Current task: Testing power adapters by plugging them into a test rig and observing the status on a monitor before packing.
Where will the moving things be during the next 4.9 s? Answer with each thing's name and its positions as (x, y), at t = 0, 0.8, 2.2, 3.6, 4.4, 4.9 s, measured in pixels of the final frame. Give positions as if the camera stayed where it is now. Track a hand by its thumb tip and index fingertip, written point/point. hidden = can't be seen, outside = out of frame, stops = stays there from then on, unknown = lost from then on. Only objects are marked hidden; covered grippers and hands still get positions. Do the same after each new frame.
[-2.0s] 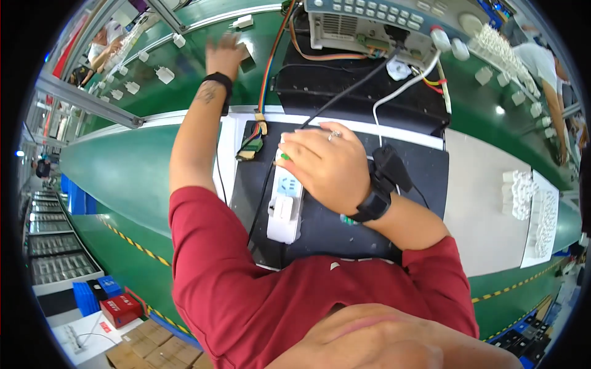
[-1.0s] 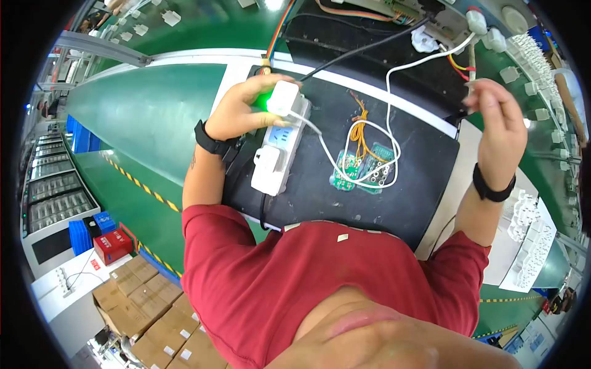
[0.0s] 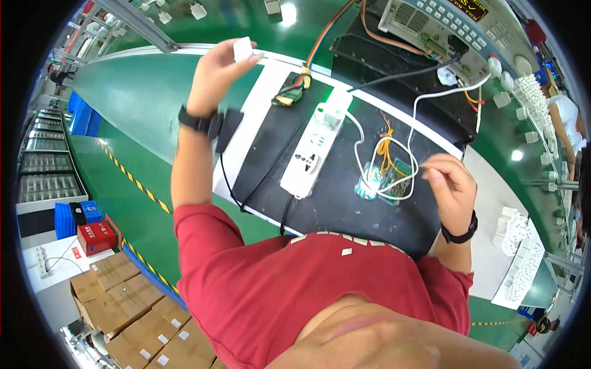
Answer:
white power adapter housing: (243, 49) (252, 15) (323, 66) (359, 153) (332, 140) (328, 138)
white two-pin plug cap: hidden hidden (378, 201) (400, 136) (382, 134) (375, 132)
left hand: (258, 60)/(253, 48) (265, 22)/(250, 12) (313, 84)/(325, 67) (352, 170)/(337, 122) (348, 165)/(332, 122) (344, 160)/(325, 134)
right hand: (432, 172)/(426, 167) (497, 201)/(491, 199) (421, 184)/(422, 173) (427, 143)/(426, 101) (389, 143)/(388, 81) (380, 144)/(386, 85)

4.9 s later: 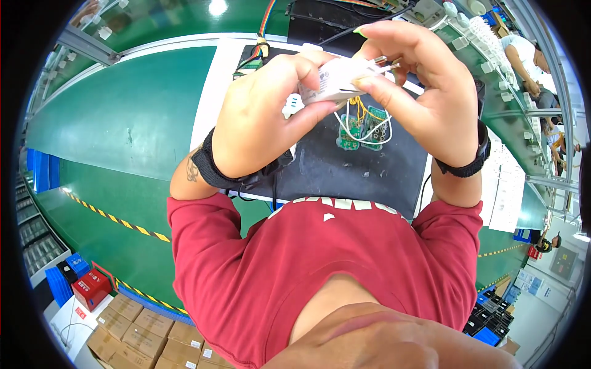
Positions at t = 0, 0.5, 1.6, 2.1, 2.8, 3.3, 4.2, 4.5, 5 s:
white power adapter housing: (320, 83) (331, 84) (300, 61) outside (344, 25) (348, 37) (342, 46) (351, 59) (376, 92)
white two-pin plug cap: (358, 74) (357, 83) (296, 24) outside outside outside (442, 27) (417, 50) (395, 66)
left hand: (331, 107)/(313, 84) (325, 104)/(308, 101) (299, 68)/(288, 20) outside (322, 11)/outside (322, 22)/outside (336, 65)/(330, 11) (344, 77)/(347, 36) (374, 111)/(374, 64)
right hand: (366, 83)/(364, 32) (362, 87)/(356, 57) (421, 64)/(434, 10) (447, 71)/(457, 42) (352, 45)/outside (345, 56)/outside (467, 38)/(432, 10) (439, 33)/(401, 17) (423, 46)/(385, 35)

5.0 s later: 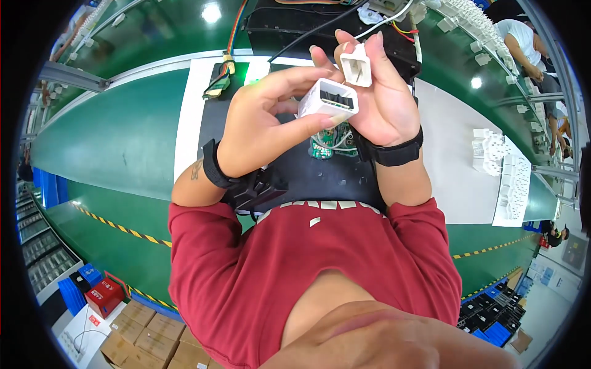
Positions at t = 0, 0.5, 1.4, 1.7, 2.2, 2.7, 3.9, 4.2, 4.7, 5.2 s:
white power adapter housing: (330, 101) (329, 103) (322, 100) (318, 95) (313, 98) (311, 94) (327, 107) (319, 101) (319, 98) (321, 92)
white two-pin plug cap: (356, 66) (351, 79) (343, 77) (346, 82) (344, 80) (342, 79) (345, 111) (338, 101) (334, 99) (320, 65)
left hand: (329, 121)/(325, 71) (333, 123)/(320, 70) (333, 122)/(314, 65) (324, 117)/(307, 64) (329, 114)/(329, 64) (322, 112)/(320, 61) (319, 109)/(335, 61) (319, 109)/(325, 56) (318, 102)/(335, 65) (320, 104)/(308, 50)
right hand: (384, 40)/(338, 35) (371, 60)/(344, 38) (355, 68)/(338, 40) (345, 87)/(343, 67) (349, 88)/(351, 68) (342, 87)/(343, 65) (356, 125)/(361, 105) (351, 116)/(356, 94) (350, 113)/(350, 94) (332, 118)/(356, 51)

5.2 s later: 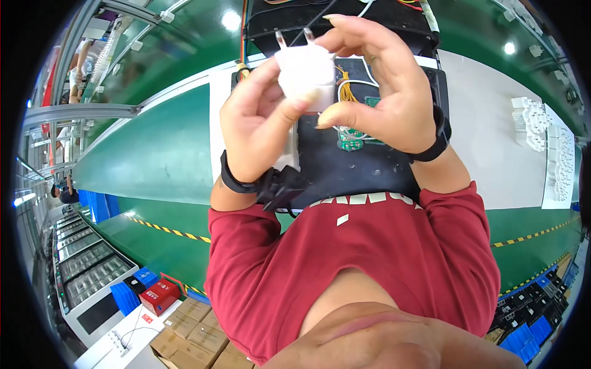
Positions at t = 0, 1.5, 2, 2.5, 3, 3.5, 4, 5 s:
white power adapter housing: (310, 89) (320, 97) (304, 94) (255, 99) (327, 80) (317, 90) (382, 143) (311, 115)
white two-pin plug cap: (302, 63) (303, 73) (350, 38) (448, 47) (447, 111) (406, 80) (451, 127) (368, 88)
left hand: (311, 101)/(287, 51) (301, 100)/(293, 58) (303, 108)/(279, 59) (261, 116)/(247, 62) (325, 98)/(328, 57) (317, 110)/(317, 73) (379, 162)/(389, 119) (308, 128)/(292, 100)
right hand: (320, 115)/(323, 41) (317, 119)/(324, 72) (359, 60)/(345, 31) (477, 44)/(438, 41) (464, 106)/(457, 85) (443, 91)/(418, 63) (481, 137)/(467, 112) (391, 73)/(363, 41)

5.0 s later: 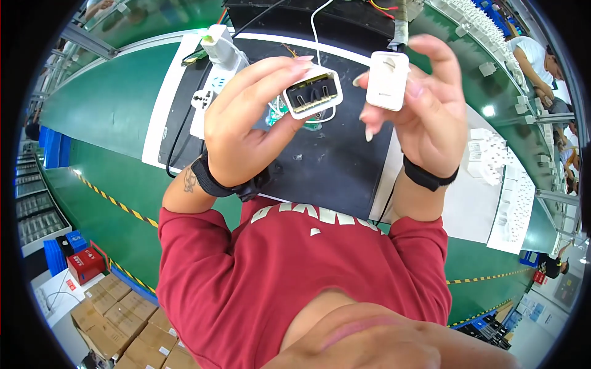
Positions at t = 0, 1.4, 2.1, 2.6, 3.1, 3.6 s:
white power adapter housing: (312, 93) (321, 73) (317, 78) (313, 93) (308, 97) (316, 99)
white two-pin plug cap: (387, 80) (346, 100) (342, 100) (322, 63) (341, 93) (345, 135)
left hand: (300, 110)/(302, 67) (302, 94)/(314, 77) (296, 98)/(311, 82) (308, 93)/(307, 56) (308, 114)/(301, 66) (297, 127)/(301, 109)
right hand: (419, 71)/(396, 37) (332, 129)/(348, 81) (333, 125)/(343, 84) (326, 96)/(349, 42) (340, 106)/(352, 71) (353, 134)/(357, 127)

